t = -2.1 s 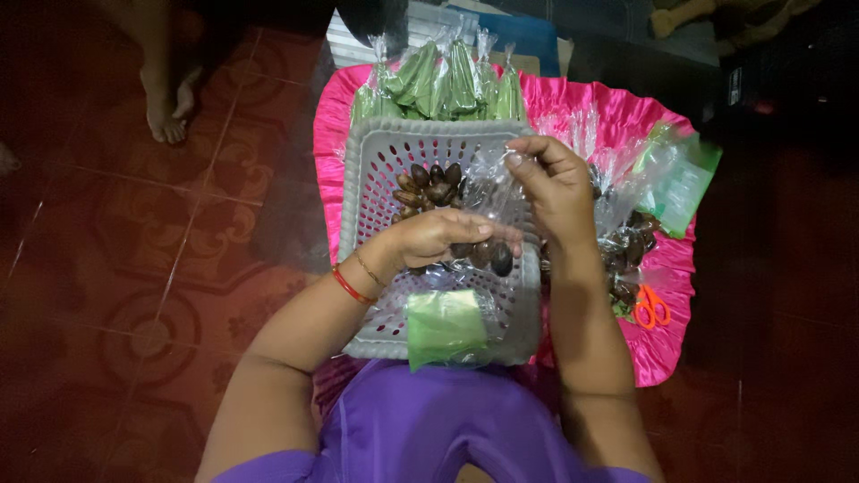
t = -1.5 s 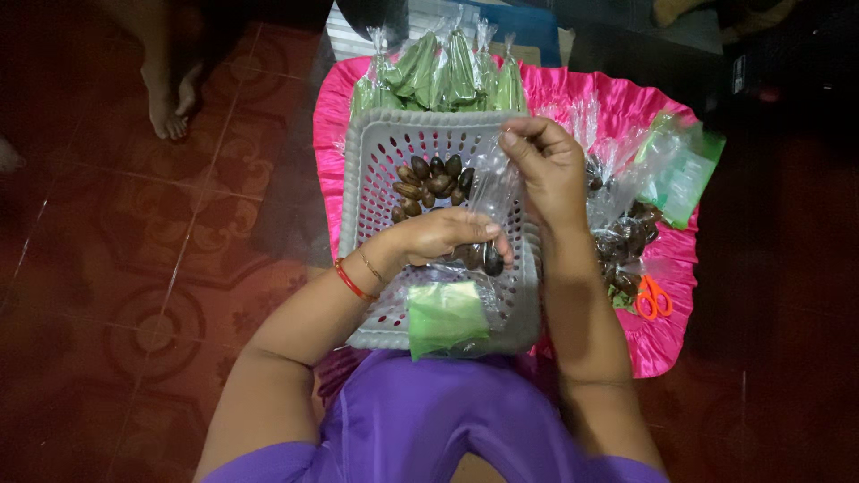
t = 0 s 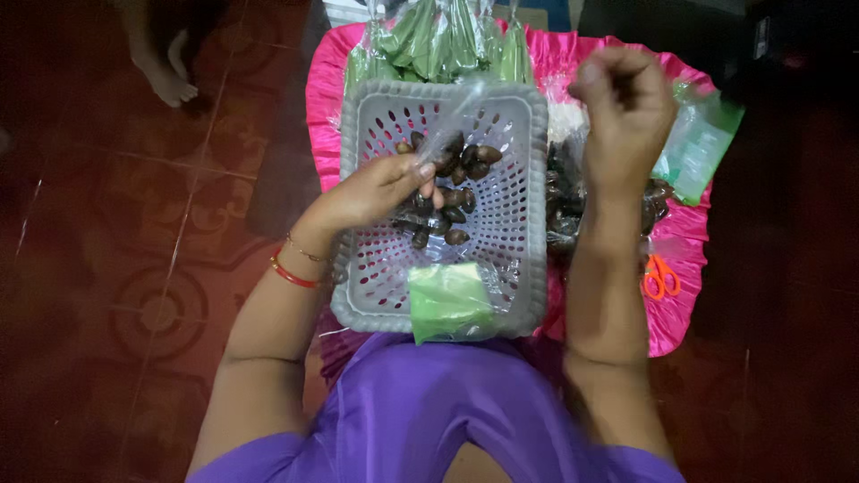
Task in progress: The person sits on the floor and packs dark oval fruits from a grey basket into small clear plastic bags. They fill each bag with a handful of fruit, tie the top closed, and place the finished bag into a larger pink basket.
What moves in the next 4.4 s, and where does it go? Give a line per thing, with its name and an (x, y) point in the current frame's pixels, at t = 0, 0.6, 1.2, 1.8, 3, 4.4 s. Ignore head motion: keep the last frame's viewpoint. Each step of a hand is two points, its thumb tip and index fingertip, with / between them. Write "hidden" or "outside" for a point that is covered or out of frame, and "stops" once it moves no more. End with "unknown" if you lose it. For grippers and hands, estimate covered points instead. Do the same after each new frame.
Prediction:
clear plastic bag of dark fruits: (424, 195) (437, 207) (445, 202) (437, 200) (466, 217) (463, 234)
left hand: (431, 168)/(428, 195) (444, 172)/(439, 196) (456, 185)/(466, 174) (465, 120)/(461, 119) (469, 201)/(468, 195) (473, 216)/(473, 211)
right hand: (589, 61)/(594, 56) (482, 187)/(486, 175) (518, 146)/(525, 138) (448, 171)/(458, 169) (478, 205)/(477, 186) (487, 217)/(486, 212)

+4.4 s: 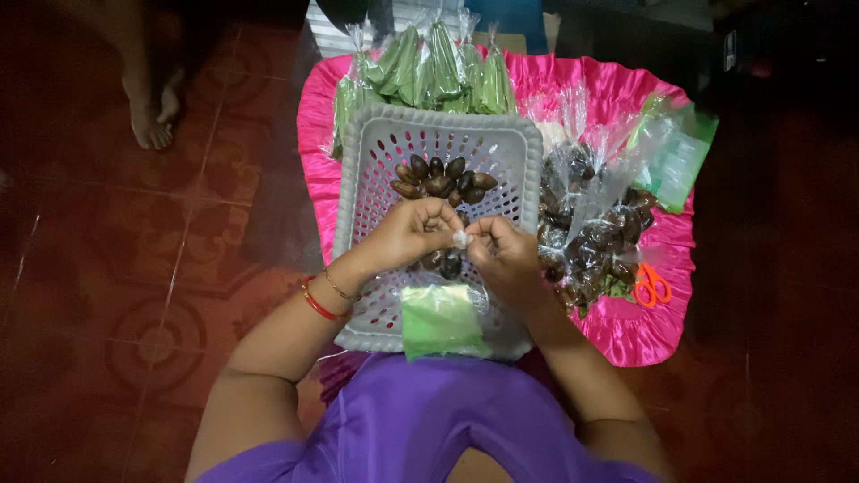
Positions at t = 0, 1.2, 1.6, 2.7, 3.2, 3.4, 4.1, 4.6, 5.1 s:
clear plastic bag of dark fruits: (448, 259) (469, 266) (472, 269) (593, 204) (601, 226) stops
small clear plastic bag: hidden hidden hidden hidden (459, 296) (457, 291) (460, 256) (455, 221) (453, 188)
left hand: (459, 240)/(459, 235) (470, 253)/(475, 252) (476, 258)/(480, 252) (443, 346)/(455, 304) (440, 271)/(439, 260) (449, 274)/(452, 256) (420, 251)/(421, 254) (399, 252)/(411, 231) (382, 178)/(396, 173)
right hand: (473, 240)/(471, 236) (508, 202)/(495, 201) (511, 198)/(495, 190) (583, 210)/(603, 183) (482, 332)/(477, 315) (485, 305)/(487, 297) (524, 234)/(507, 206) (526, 212)/(534, 175) (550, 193)/(562, 160)

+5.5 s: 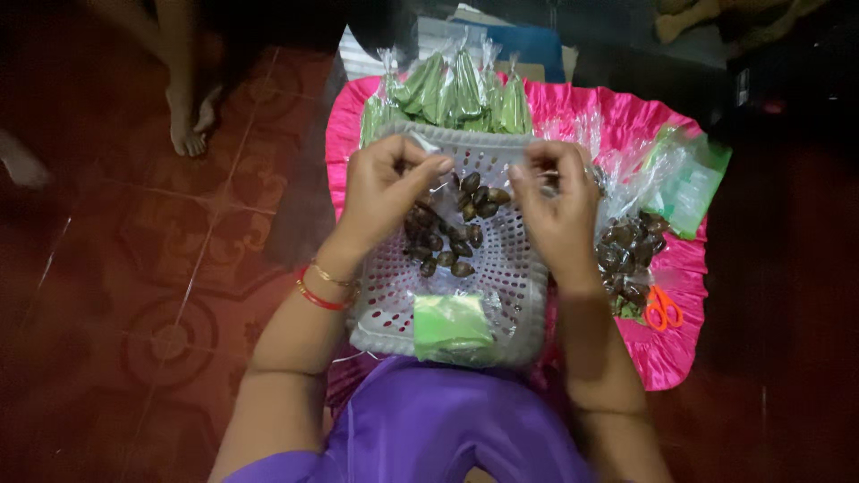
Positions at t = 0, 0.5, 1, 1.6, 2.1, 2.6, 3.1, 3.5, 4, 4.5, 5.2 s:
small clear plastic bag: (470, 168) (456, 184) (453, 187) (466, 203) (452, 195) (474, 185) (454, 177) (443, 175) (446, 179) (463, 190) (475, 206)
dark oval fruit: hidden hidden hidden hidden hidden hidden hidden hidden (485, 169) (471, 188) (453, 214)
left hand: (444, 164)/(431, 175) (447, 185)/(437, 190) (439, 184)/(435, 165) (455, 195)/(455, 181) (435, 174)/(438, 161) (439, 193)/(464, 183) (435, 187)/(446, 160) (427, 183)/(433, 160) (425, 188)/(437, 163) (470, 205)/(476, 174) (464, 180)/(476, 176)
right hand: (509, 170)/(525, 154) (477, 178)/(490, 189) (476, 201)/(472, 191) (479, 194)/(486, 195) (468, 219)/(486, 207) (491, 184)/(498, 171) (484, 156)/(473, 156) (475, 192)/(482, 181) (493, 179)/(493, 164) (463, 208)/(461, 200) (471, 224)/(468, 202)

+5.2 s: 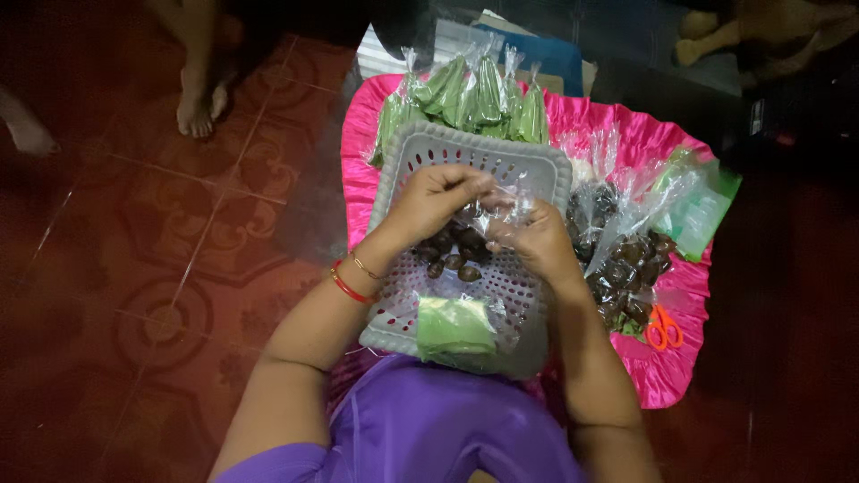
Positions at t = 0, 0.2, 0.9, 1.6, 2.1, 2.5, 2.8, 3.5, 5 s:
small clear plastic bag: (494, 208) (493, 207) (482, 195) (474, 180) (480, 192) (492, 212) (500, 210) (475, 187) (482, 188)
dark oval fruit: (470, 215) (469, 213) (457, 211) (442, 195) (449, 203) (465, 221) hidden hidden hidden
dark oval fruit: hidden hidden hidden hidden (538, 180) (506, 214) (500, 210) (457, 165) (463, 165)
left hand: (485, 182)/(495, 179) (478, 178)/(486, 178) (459, 157)/(482, 171) (444, 153)/(468, 157) (454, 164)/(476, 167) (476, 186)/(496, 191) (491, 213)/(506, 197) (469, 181)/(487, 190) (468, 180)/(489, 190)
right hand: (486, 226)/(485, 204) (490, 228)/(484, 207) (487, 222)/(466, 202) (440, 214)/(428, 194) (532, 194)/(543, 171) (517, 227)/(519, 202) (522, 210)/(520, 199) (522, 182)/(507, 177) (583, 193)/(587, 174)

